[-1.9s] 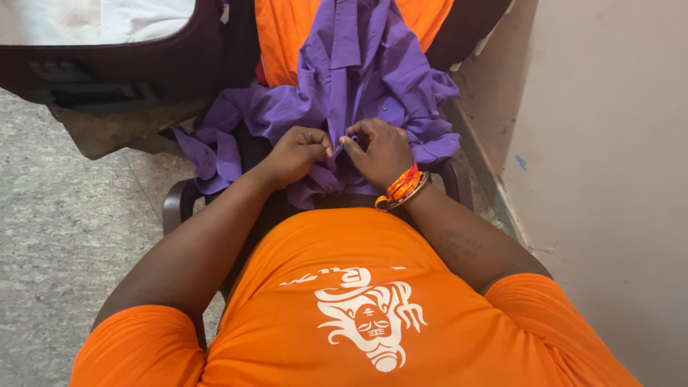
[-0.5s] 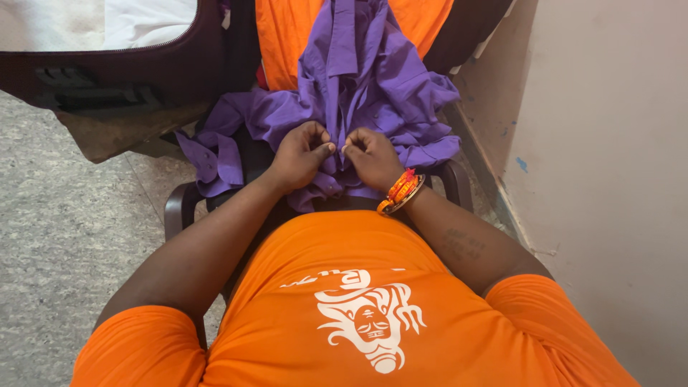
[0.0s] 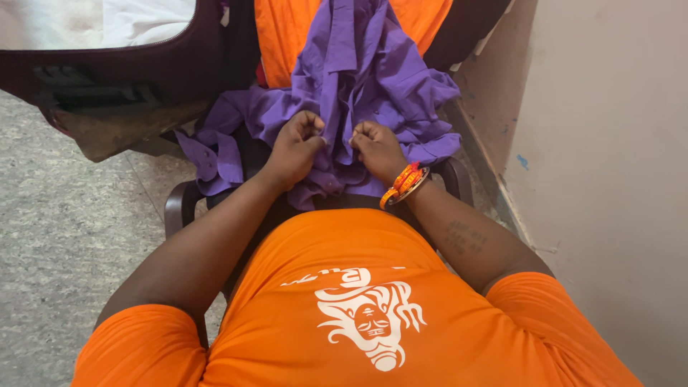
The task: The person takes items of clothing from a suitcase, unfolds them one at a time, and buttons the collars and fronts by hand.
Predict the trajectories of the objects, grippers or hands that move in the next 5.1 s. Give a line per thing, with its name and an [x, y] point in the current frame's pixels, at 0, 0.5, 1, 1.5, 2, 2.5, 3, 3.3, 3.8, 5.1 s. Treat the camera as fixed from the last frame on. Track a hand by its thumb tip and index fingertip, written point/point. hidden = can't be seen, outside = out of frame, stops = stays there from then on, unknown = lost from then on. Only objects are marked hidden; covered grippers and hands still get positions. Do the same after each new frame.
purple button-up shirt: [344, 99] [346, 110] [343, 110] [342, 112] [338, 112] stops
left hand: [324, 139]/[323, 128] [330, 161]/[342, 152] [343, 146]/[326, 141] [329, 136]/[327, 142] [318, 133]/[320, 117] [326, 141]/[329, 121] [327, 144]/[336, 132] [327, 142]/[330, 131] [329, 137]/[330, 134] [329, 131]/[332, 131]
right hand: [352, 135]/[352, 140] [352, 126]/[359, 122] [346, 136]/[346, 136] [342, 136]/[341, 140] [348, 138]/[349, 141] [344, 168]/[349, 164] [334, 148]/[345, 157] [347, 135]/[347, 138] [340, 139]/[338, 142] [341, 140]/[344, 139]

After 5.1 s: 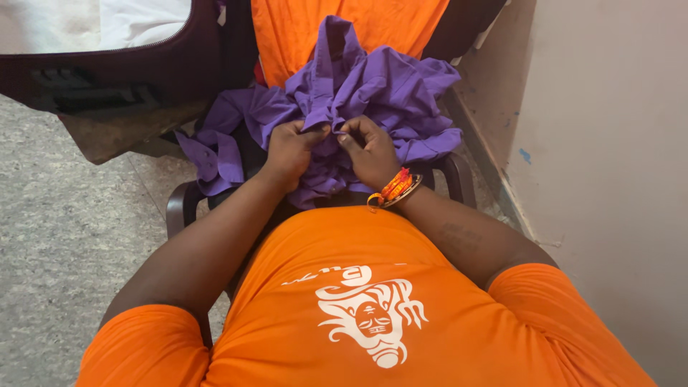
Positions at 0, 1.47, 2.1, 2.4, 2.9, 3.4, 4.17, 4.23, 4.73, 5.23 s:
purple button-up shirt: [335, 113] [344, 110] [385, 114] outside outside outside outside outside outside outside
left hand: [327, 129]/[331, 129] [277, 120]/[267, 95] [261, 105]/[257, 104] outside [316, 24]/outside outside [307, 80]/[271, 48] [308, 84]/[274, 56] [281, 120]/[262, 112] outside
right hand: [340, 137]/[343, 136] [429, 78]/[442, 68] [545, 118]/[539, 113] outside [382, 25]/[405, 8] [532, 10]/outside [386, 95]/[391, 62] [368, 88]/[372, 52] [388, 102]/[383, 93] [345, 124]/[339, 118]

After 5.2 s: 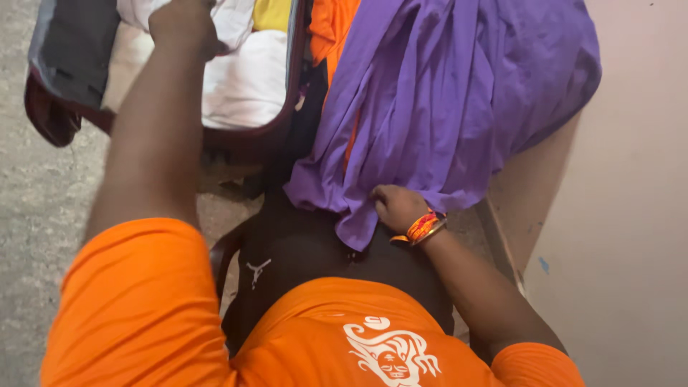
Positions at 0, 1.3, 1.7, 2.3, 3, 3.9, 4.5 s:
purple button-up shirt: [446, 99] [341, 128] stops
white button-up shirt: [220, 19] [384, 171] [437, 202] [430, 132] [434, 161] [446, 187] [441, 187]
right hand: [376, 201]/[371, 193] [436, 207]/[417, 171] [455, 210]/[443, 196] [447, 215]/[438, 206] [465, 171]/[473, 156] [520, 282]/[525, 277] [459, 230]/[466, 203]

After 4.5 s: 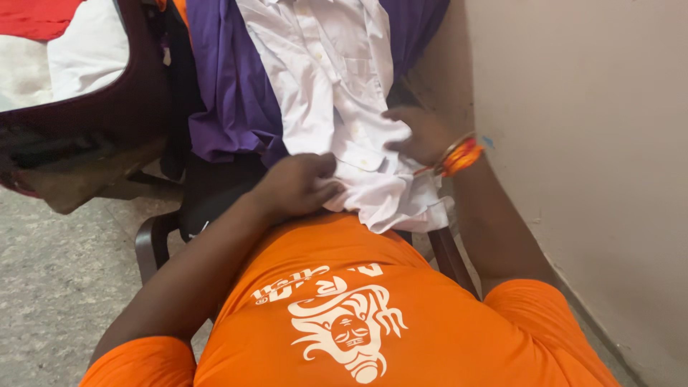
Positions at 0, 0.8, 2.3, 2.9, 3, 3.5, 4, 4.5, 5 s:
white button-up shirt: [344, 108] [329, 114] [331, 103] stops
left hand: [335, 193]/[325, 180] [290, 151]/[292, 140] [293, 162]/[292, 154] [286, 152]/[281, 153] [285, 151]/[282, 154] [285, 151]/[282, 152] [287, 155]/[280, 151] [285, 157]/[282, 154] [287, 162]/[285, 155]
right hand: [386, 147]/[386, 119] [360, 159]/[360, 149] [307, 168]/[297, 134] [294, 159]/[298, 144] [291, 163]/[296, 146] [294, 158]/[299, 151] [301, 155]/[299, 149] stops

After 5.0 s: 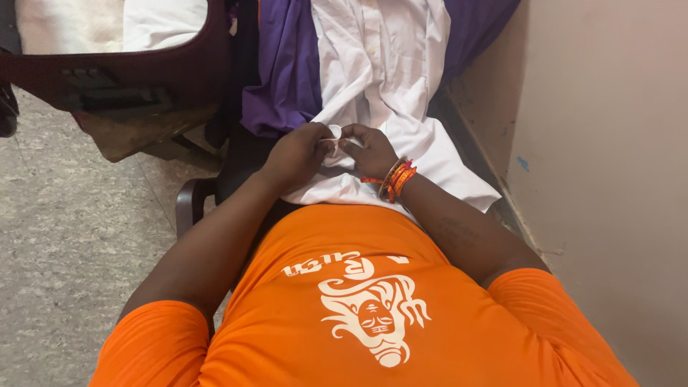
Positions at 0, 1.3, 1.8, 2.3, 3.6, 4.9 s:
left hand: [329, 147]/[328, 140] [328, 140]/[323, 138] [305, 126]/[304, 126] [317, 137]/[312, 132] [335, 143]/[320, 128] [323, 144]/[318, 136]
right hand: [340, 144]/[338, 140] [339, 144]/[336, 140] [330, 159]/[323, 155] [367, 134]/[360, 127] [341, 144]/[345, 140] [337, 151]/[335, 145]

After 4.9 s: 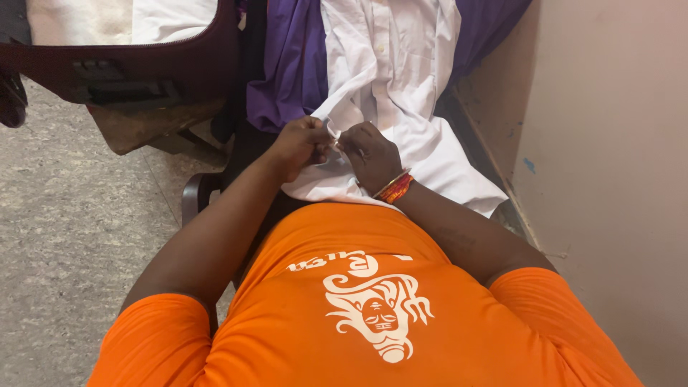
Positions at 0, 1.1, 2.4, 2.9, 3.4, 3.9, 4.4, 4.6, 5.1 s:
white button-up shirt: [387, 97] [387, 95] [384, 103] [380, 104] [384, 107] [383, 100] [375, 89] [376, 88] [376, 95]
left hand: [330, 138]/[325, 131] [335, 136]/[329, 116] [314, 137]/[310, 130] [321, 131]/[314, 127] [323, 138]/[316, 133] [340, 142]/[332, 121] [305, 92]/[333, 97] [299, 84]/[326, 92] [317, 100]/[316, 119]
right hand: [344, 146]/[342, 140] [345, 141]/[348, 136] [442, 88]/[445, 83] [430, 116]/[441, 110] [445, 101]/[454, 97] [451, 38]/[436, 26] [356, 139]/[359, 116] [351, 147]/[358, 115] [389, 125]/[388, 123]

